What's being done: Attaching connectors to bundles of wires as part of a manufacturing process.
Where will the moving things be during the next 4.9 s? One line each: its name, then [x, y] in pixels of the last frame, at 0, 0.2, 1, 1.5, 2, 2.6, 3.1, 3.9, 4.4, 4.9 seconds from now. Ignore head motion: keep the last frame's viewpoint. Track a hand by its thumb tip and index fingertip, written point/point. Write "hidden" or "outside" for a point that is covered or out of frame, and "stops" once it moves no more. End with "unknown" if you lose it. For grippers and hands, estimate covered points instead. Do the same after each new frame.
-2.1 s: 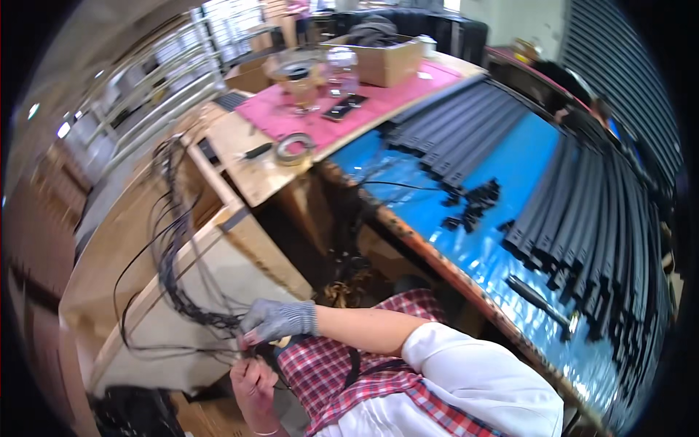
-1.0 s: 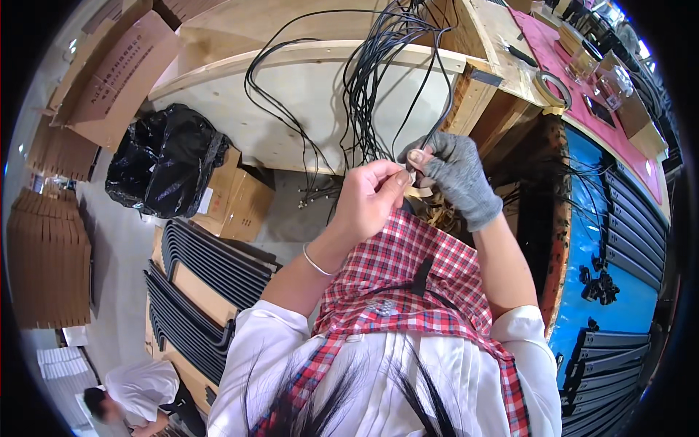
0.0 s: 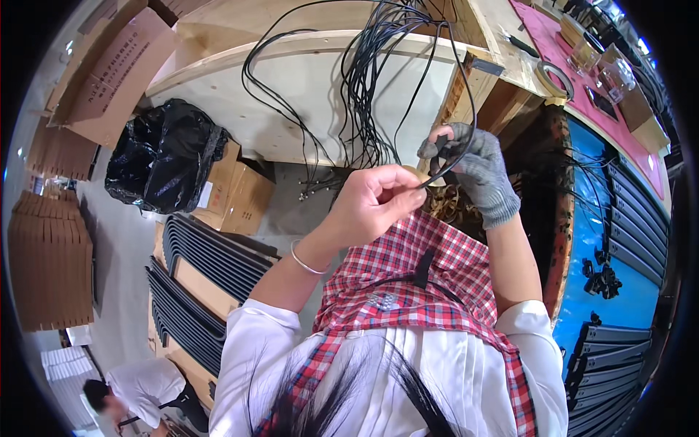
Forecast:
black cable: [473, 115] [465, 120] [401, 108] [385, 111] [385, 129] [399, 128] [422, 123] [418, 114] [442, 123] [432, 116]
black foam tape strip with tan backing: [421, 173] [430, 175] [406, 181] [399, 174] [397, 196] [396, 194] [399, 184] [402, 167] [413, 183] [412, 173]
left hand: [415, 192]/[421, 187] [401, 164]/[403, 157] [380, 134]/[395, 145] [371, 127]/[386, 141] [363, 167]/[377, 161] [372, 175]/[382, 175] [372, 191]/[376, 194] [389, 172]/[383, 175] [395, 184]/[398, 199] [392, 172]/[398, 180]
right hand: [451, 151]/[433, 138] [470, 118]/[447, 117] [407, 151]/[401, 153] [404, 144]/[396, 150] [386, 179]/[384, 184] [385, 163]/[379, 159] [382, 190]/[379, 180] [398, 142]/[409, 148] [420, 159]/[411, 164] [407, 155]/[408, 162]

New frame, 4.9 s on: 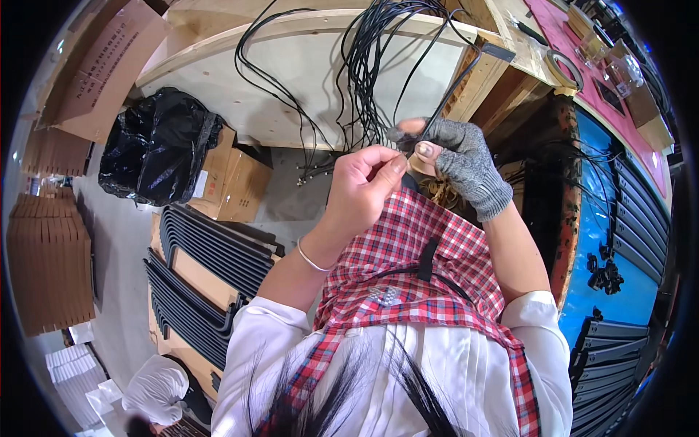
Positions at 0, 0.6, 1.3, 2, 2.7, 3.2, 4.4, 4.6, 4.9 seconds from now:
black cable: [442, 104] [466, 122] hidden hidden hidden hidden hidden hidden hidden
black cable: [406, 82] [406, 82] [406, 82] [384, 125] [473, 142] [484, 151] [456, 135] [469, 139] [479, 138]
black foam tape strip with tan backing: [421, 164] [451, 188] [581, 162] [547, 195] [473, 164] [491, 155] [439, 193] [439, 185] [444, 185]
left hand: [399, 162]/[405, 171] [396, 173]/[407, 183] [376, 115]/[366, 103] [327, 216]/[322, 220] [379, 179]/[383, 196] [392, 182]/[395, 197] [401, 157]/[410, 160] [408, 159]/[418, 158] [420, 162]/[428, 156]
right hand: [416, 145]/[416, 152] [444, 187]/[449, 183] [639, 199]/[631, 184] [615, 206]/[605, 193] [485, 121]/[475, 136] [522, 96]/[509, 110] [446, 176]/[440, 187] [447, 166]/[438, 172] [451, 162]/[445, 174]

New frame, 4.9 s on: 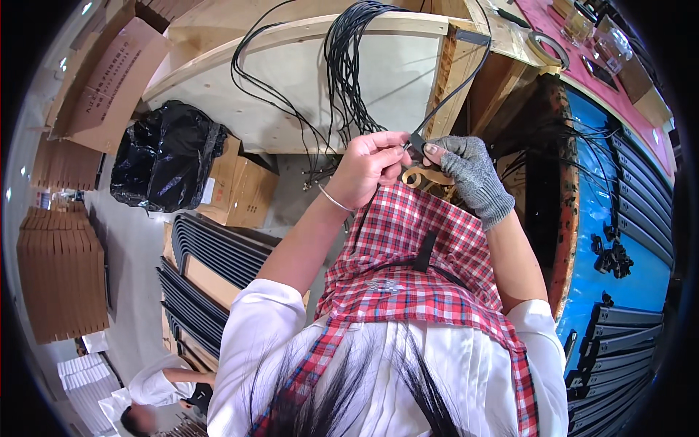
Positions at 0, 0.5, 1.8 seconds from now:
black cable: [434, 111] [439, 110] [411, 108]
black foam tape strip with tan backing: [426, 170] [429, 171] [400, 157]
left hand: [400, 150]/[409, 144] [410, 142]/[415, 141] [387, 158]/[395, 140]
right hand: [429, 147]/[427, 160] [432, 146]/[429, 158] [399, 137]/[387, 134]

